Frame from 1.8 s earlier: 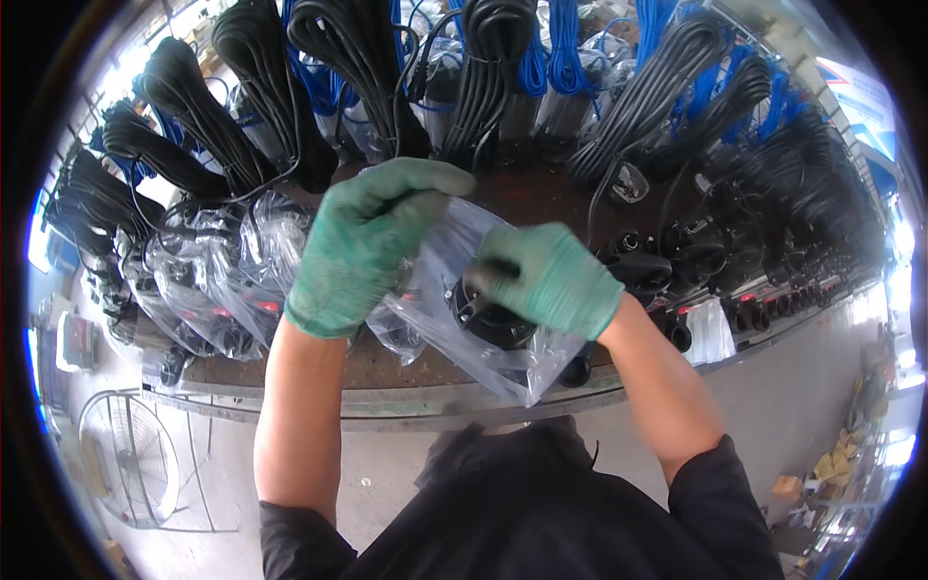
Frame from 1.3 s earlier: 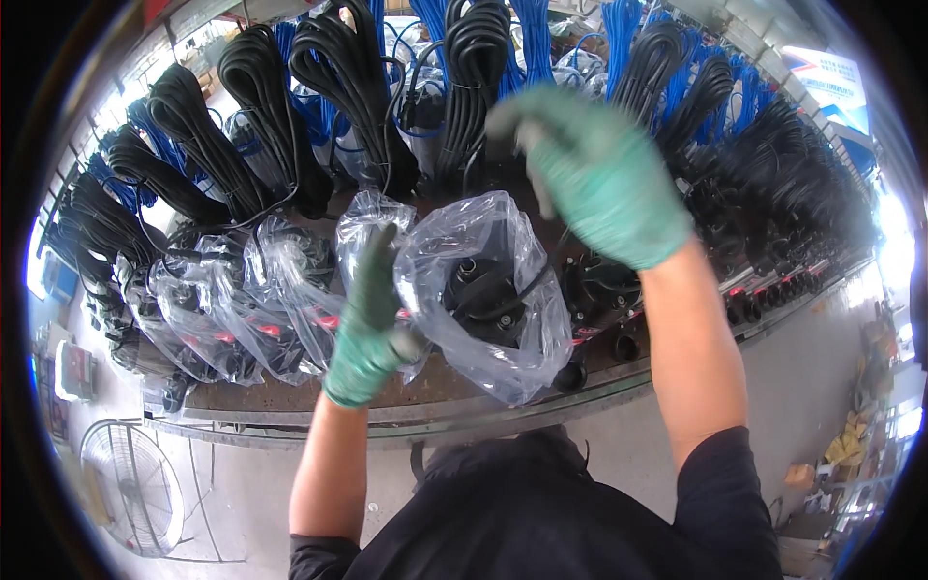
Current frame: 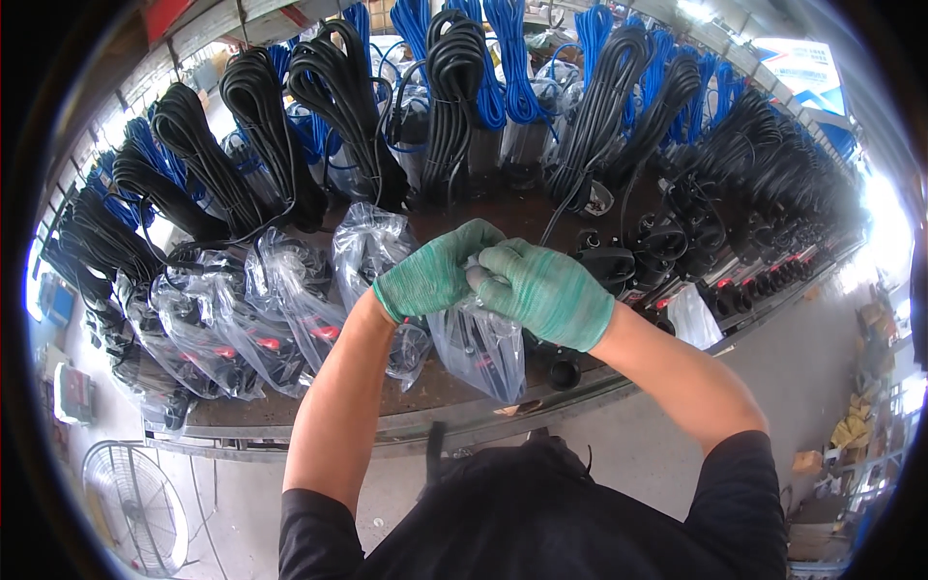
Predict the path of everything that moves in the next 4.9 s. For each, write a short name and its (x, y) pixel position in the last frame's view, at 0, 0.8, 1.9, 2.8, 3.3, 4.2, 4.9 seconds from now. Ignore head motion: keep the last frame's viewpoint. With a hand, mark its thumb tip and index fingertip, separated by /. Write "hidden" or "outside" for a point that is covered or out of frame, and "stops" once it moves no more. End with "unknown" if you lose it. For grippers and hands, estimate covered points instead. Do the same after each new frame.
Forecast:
black and steel pump with red label: (478, 322) (485, 321) (485, 265) (509, 241) stops
clear plastic bag: (478, 331) (487, 324) (485, 258) (506, 234) stops
clear plastic bag: hidden hidden hidden (673, 320) (699, 305) (686, 322) (616, 369)
left hand: (487, 285)/(503, 245) (471, 296)/(479, 267) (456, 207)/(468, 187) (420, 314)/(398, 281) (492, 437)/(484, 420) (640, 316)/(631, 313) (465, 382)/(442, 358)
right hand: (490, 297)/(477, 278) (495, 308)/(493, 292) (466, 349)/(465, 339) (678, 321)/(676, 309) (708, 278)/(707, 277) (676, 369)/(678, 348) (689, 328)/(662, 322)

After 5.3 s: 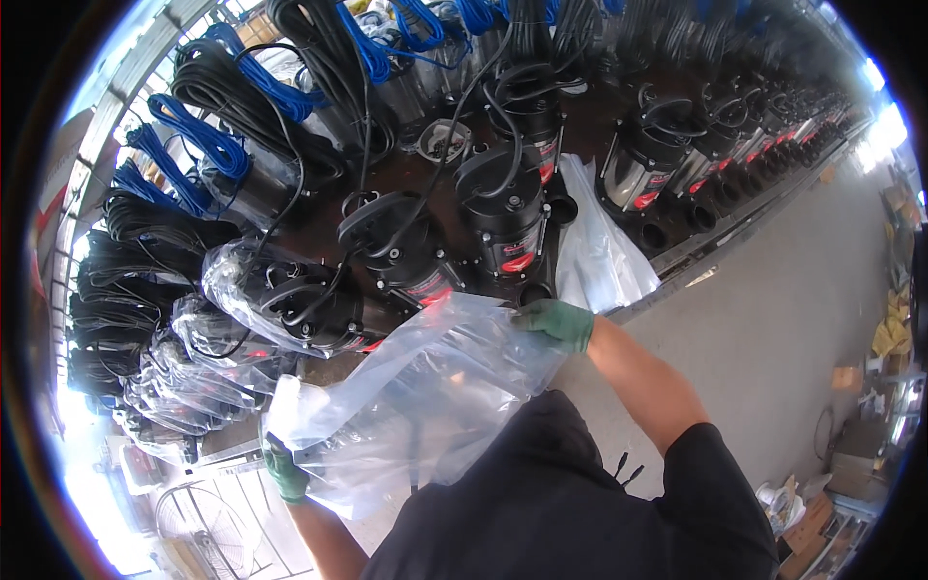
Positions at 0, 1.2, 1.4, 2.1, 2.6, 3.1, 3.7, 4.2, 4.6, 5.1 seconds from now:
black and steel pump with red label: (322, 307) (322, 307) (322, 307) (322, 307) (322, 307) (322, 307) (322, 307) (309, 303) (344, 261) (318, 348)
clear plastic bag: (413, 399) (547, 354) (528, 370) (481, 363) (473, 384) (459, 400) (457, 408) (451, 400) (464, 380) (438, 396)
clear plastic bag: hidden hidden hidden hidden hidden hidden (390, 401) (359, 324) (399, 285) (321, 382)
left hand: (281, 442)/(264, 417) (454, 372)/(448, 373) (439, 371)/(434, 373) (438, 393)/(430, 384) (408, 412)/(410, 407) (381, 431)/(386, 442) (396, 428)/(401, 438) (398, 376)/(399, 385) (403, 340)/(405, 338) (379, 352)/(389, 354)
right hand: (516, 327)/(503, 317) (701, 295)/(703, 269) (740, 257)/(745, 224) (453, 384)/(451, 380) (526, 341)/(515, 328) (495, 345)/(493, 352) (318, 327)/(284, 295) (269, 269)/(270, 245) (289, 196)/(295, 173) (304, 337)/(297, 319)

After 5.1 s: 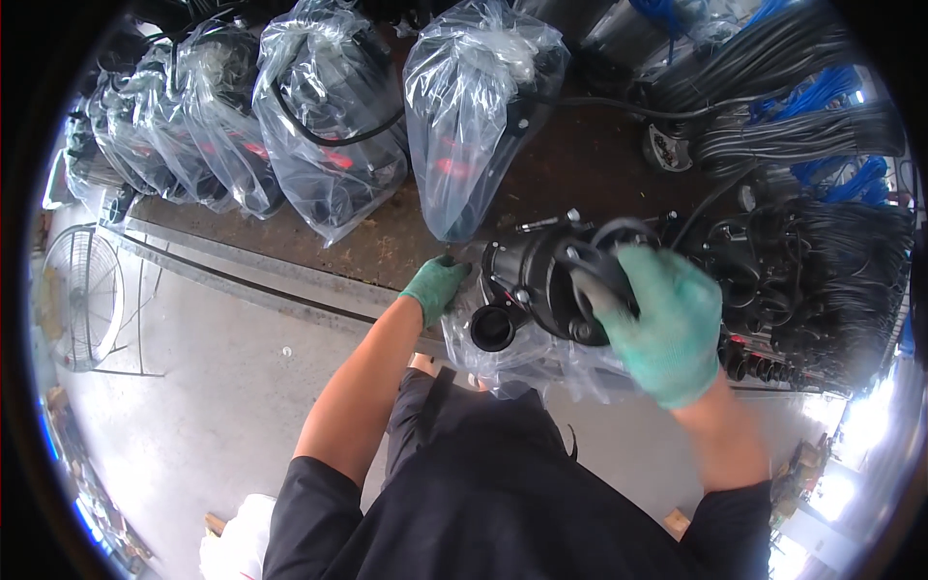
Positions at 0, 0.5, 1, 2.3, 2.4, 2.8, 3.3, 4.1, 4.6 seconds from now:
black and steel pump with red label: (554, 287) (552, 357) (564, 376) (593, 277) (582, 268) stops
clear plastic bag: (500, 348) (465, 333) (457, 294) (646, 289) (649, 256) (565, 261) (592, 247) (632, 283) (638, 338)
clear plastic bag: (597, 373) (636, 366) (665, 361) (653, 404) (645, 396) (636, 391) (652, 436) (638, 439) (643, 463)
left hand: (472, 261)/(471, 265) (460, 242)/(460, 237) (470, 243)/(470, 240) (788, 46)/(755, 71) outside/(695, 35) (482, 10)/(495, 27) (540, 362)/(518, 245) (601, 327)/(610, 322) (603, 301)/(632, 297)
right hand: (581, 279)/(614, 265) (609, 461)/(582, 461) (630, 458)/(618, 457) (610, 279)/(612, 239) (637, 260)/(644, 226) (651, 251)/(648, 234) (701, 292)/(691, 247) (628, 373)/(636, 371) (627, 372)/(697, 319)

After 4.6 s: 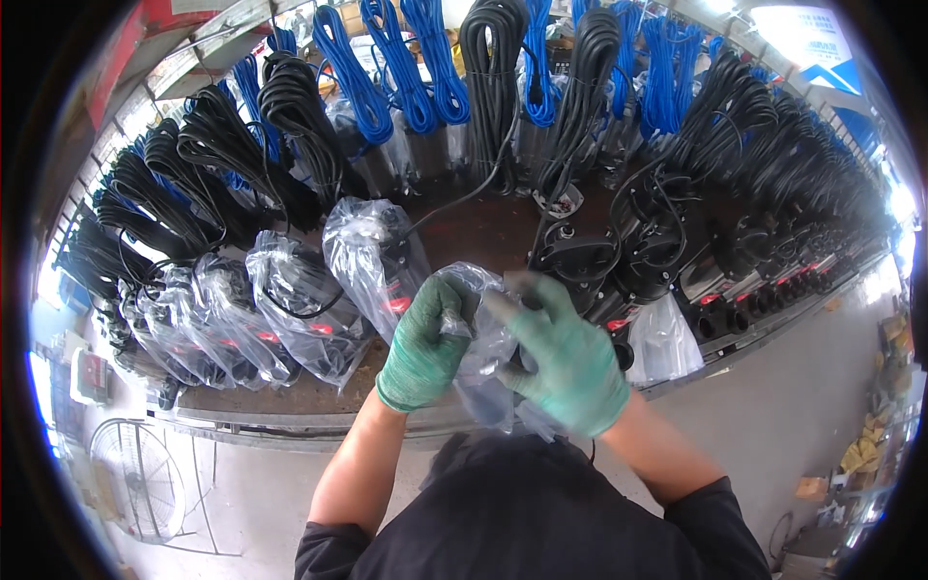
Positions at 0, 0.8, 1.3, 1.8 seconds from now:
black and steel pump with red label: (490, 341) (489, 357) (481, 352) (478, 355)
clear plastic bag: (544, 418) (540, 433) (551, 419) (582, 417)
left hand: (462, 329)/(465, 316) (476, 365)/(496, 309) (472, 322)/(479, 296) (481, 301)/(496, 285)
right hand: (498, 362)/(477, 301) (505, 320)/(492, 333) (501, 339)/(501, 328) (506, 391)/(516, 381)

